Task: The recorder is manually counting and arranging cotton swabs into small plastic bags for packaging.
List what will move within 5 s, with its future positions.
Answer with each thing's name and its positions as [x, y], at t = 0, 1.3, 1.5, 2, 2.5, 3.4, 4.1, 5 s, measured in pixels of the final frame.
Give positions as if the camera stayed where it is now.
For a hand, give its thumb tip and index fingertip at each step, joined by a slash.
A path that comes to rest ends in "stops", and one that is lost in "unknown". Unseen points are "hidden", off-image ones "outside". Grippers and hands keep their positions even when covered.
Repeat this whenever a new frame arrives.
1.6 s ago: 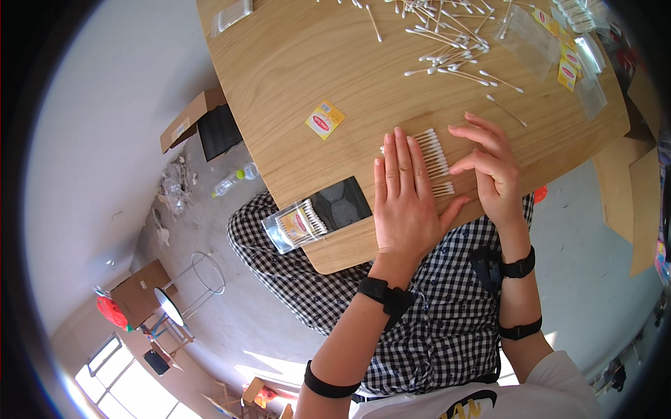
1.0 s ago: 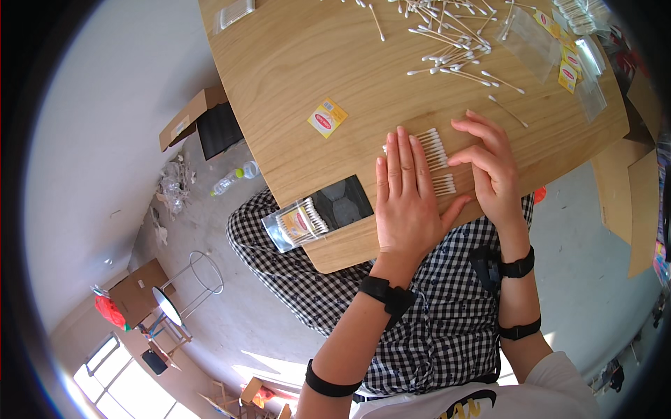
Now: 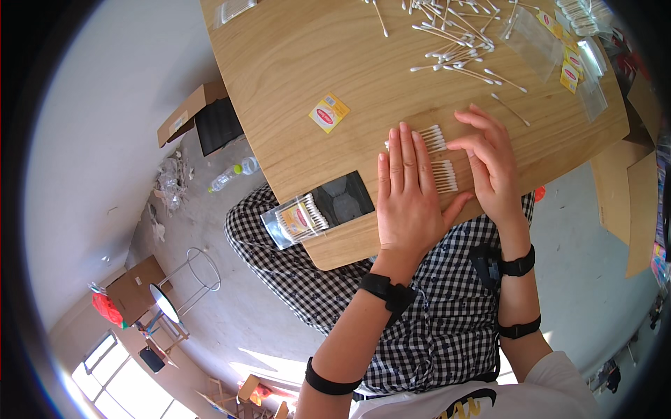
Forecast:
row of cotton swabs: [431, 168] [432, 185] [432, 188] [429, 192] [430, 192] [430, 192] [417, 196] [430, 192]
single cotton swab: hidden [439, 161] [475, 165] [549, 201] hidden hidden hidden hidden
right hand: [471, 150]/[455, 150] [459, 157]/[460, 158] [507, 171]/[510, 170] [560, 213]/[563, 210] [471, 160]/[474, 156] [456, 164]/[461, 153] [495, 163]/[461, 135] [478, 190]/[467, 204]

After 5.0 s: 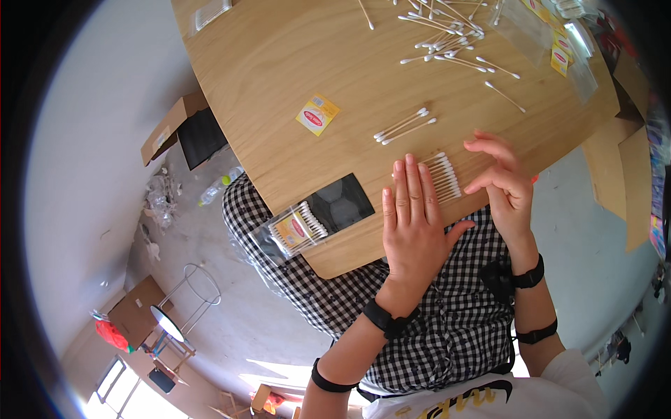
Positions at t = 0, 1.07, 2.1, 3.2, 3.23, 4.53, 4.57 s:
row of cotton swabs: [434, 180] [437, 181] [436, 180] [434, 189] [432, 189] [372, 191] [371, 192]
right hand: [483, 175]/[473, 190] [477, 175]/[466, 186] [481, 171]/[461, 174] [469, 152]/[468, 114] [454, 151]/[457, 108] [363, 152]/[338, 119] [365, 152]/[339, 118]

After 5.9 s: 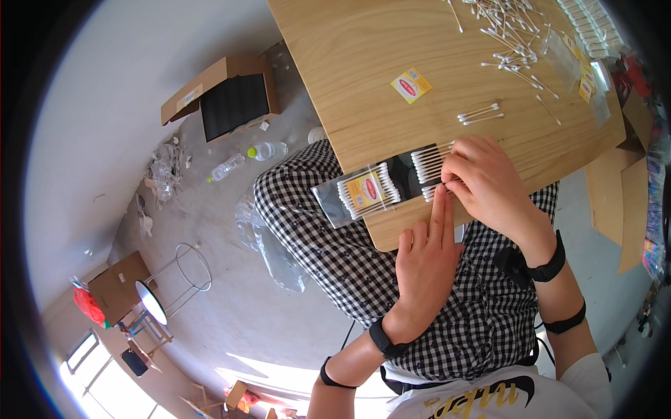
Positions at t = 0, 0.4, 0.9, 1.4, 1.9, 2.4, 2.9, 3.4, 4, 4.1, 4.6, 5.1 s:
row of cotton swabs: [434, 166] [434, 163] [431, 168] [433, 167] [436, 166] [436, 166] [443, 168] [434, 174] [433, 175] [422, 173] [404, 173] [394, 182]
clear bag of swabs with yellow label: [355, 195] [355, 195] [355, 195] [355, 195] [355, 195] [355, 195] [355, 195] [355, 195] [355, 195] [362, 192] [371, 189] [372, 190]
single cotton swab: [433, 189] [436, 187] [484, 215] [555, 200] hidden hidden hidden hidden hidden hidden hidden hidden
single cotton swab: [483, 119] [483, 119] [483, 119] [495, 117] [480, 202] [451, 183] hidden hidden hidden hidden hidden hidden
left hand: [454, 251]/[440, 198] [455, 250]/[438, 200] [443, 250]/[433, 195] [468, 139]/[470, 129] [461, 212]/[463, 209] [398, 190]/[371, 156] [417, 184]/[394, 138] [438, 213]/[395, 161] [336, 177]/[313, 157] [314, 165]/[310, 169] [336, 155]/[353, 170] [337, 157]/[351, 171]
right hand: [451, 182]/[458, 180] [457, 181]/[461, 173] [487, 226]/[467, 196] [564, 209]/[561, 187] [572, 193]/[572, 176] [529, 163]/[513, 132] [500, 148]/[468, 121] [435, 139]/[425, 103] [429, 148]/[411, 112] [421, 143]/[402, 107] [404, 143]/[384, 107] [392, 150]/[368, 117]

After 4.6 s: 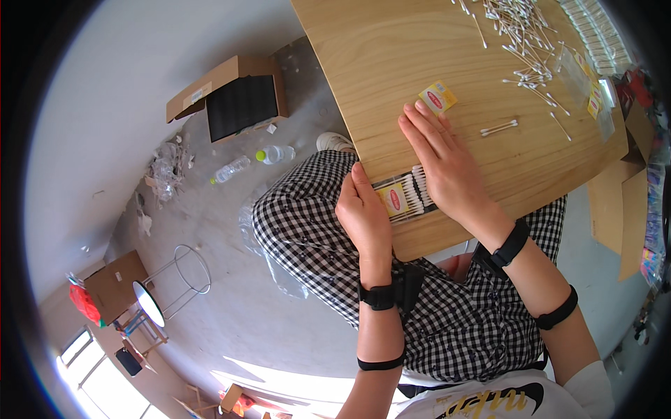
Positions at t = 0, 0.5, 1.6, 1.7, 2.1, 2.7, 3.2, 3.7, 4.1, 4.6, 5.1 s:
row of cotton swabs: [423, 184] [413, 193] [411, 194] hidden hidden hidden hidden hidden hidden hidden hidden
clear bag of swabs with yellow label: [390, 199] [392, 200] [387, 201] [388, 203] [377, 208] stops
bunch of cotton swabs: hidden hidden hidden hidden [535, 81] [554, 94] [540, 111] [522, 131] [537, 133] [510, 150] [519, 133]
pair of cotton swabs: [499, 128] [499, 128] [499, 128] [499, 128] [499, 128] [544, 115] hidden hidden hidden hidden hidden
left hand: [356, 164]/[371, 179] [357, 166]/[369, 180] [346, 170]/[356, 201] [350, 170]/[358, 201] [322, 188]/[305, 185] [516, 101]/[514, 74] [507, 116]/[514, 112] [492, 143]/[500, 114] [490, 143]/[499, 127] [480, 166]/[492, 147] [514, 154]/[490, 96]
right hand: [424, 155]/[407, 118] [412, 161]/[391, 127] unknown

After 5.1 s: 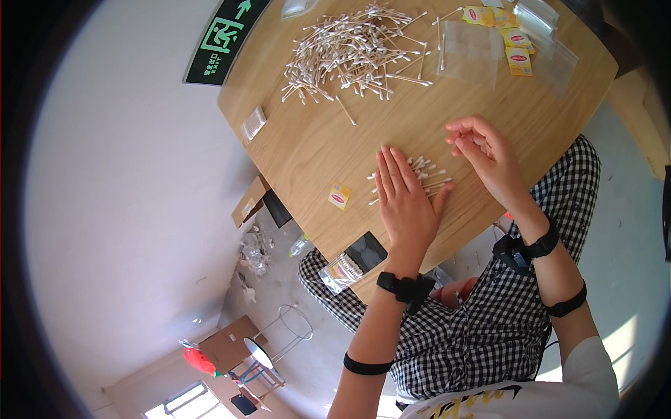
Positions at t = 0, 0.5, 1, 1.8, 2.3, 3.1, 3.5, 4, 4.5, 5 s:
bunch of cotton swabs: [416, 179] [417, 181] [413, 183] [422, 197] [424, 191] [426, 191] [425, 193] stops
single cotton swab: hidden hidden hidden [406, 170] [479, 149] hidden hidden hidden hidden hidden
single cotton swab: hidden hidden hidden hidden [438, 156] [433, 150] [464, 154] hidden hidden hidden
left hand: [451, 183]/[393, 151] [457, 197]/[394, 162] [457, 202]/[393, 165] [461, 204]/[402, 174] [460, 204]/[399, 174] [470, 216]/[406, 175] [466, 214]/[402, 178] [434, 248]/[387, 220] [425, 267]/[424, 254] [428, 249]/[422, 232]
right hand: [459, 137]/[450, 130] [452, 138]/[447, 130] [450, 142]/[444, 135] [424, 169]/[417, 162] [504, 143]/[508, 141] [466, 146]/[456, 136] [484, 157]/[483, 157] [518, 216]/[519, 215] [445, 216]/[448, 214] [453, 218]/[453, 219]

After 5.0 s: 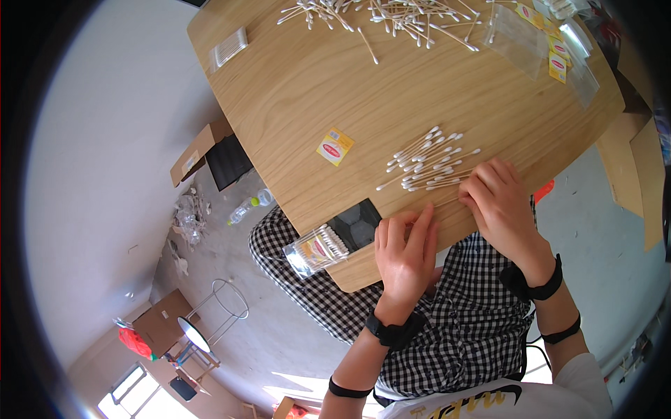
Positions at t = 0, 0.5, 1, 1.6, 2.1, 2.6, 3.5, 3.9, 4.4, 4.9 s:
single cotton swab: [394, 179] [394, 179] [392, 178] [440, 198] [444, 180] hidden hidden hidden hidden hidden
left hand: [429, 226]/[430, 206] [424, 231]/[421, 209] [383, 200]/[363, 182] [411, 208]/[408, 205] [385, 179]/[354, 147] [370, 155]/[354, 118] [381, 195]/[353, 143] [420, 202]/[370, 151] [482, 213]/[428, 148] unknown
right hand: [468, 195]/[472, 196] [467, 195]/[472, 197] [465, 161]/[471, 144] [490, 148]/[493, 133] [493, 127]/[464, 103] [458, 97]/[425, 85] [508, 141]/[459, 106] [515, 155]/[465, 116] [525, 154]/[484, 118] [515, 152]/[480, 121]

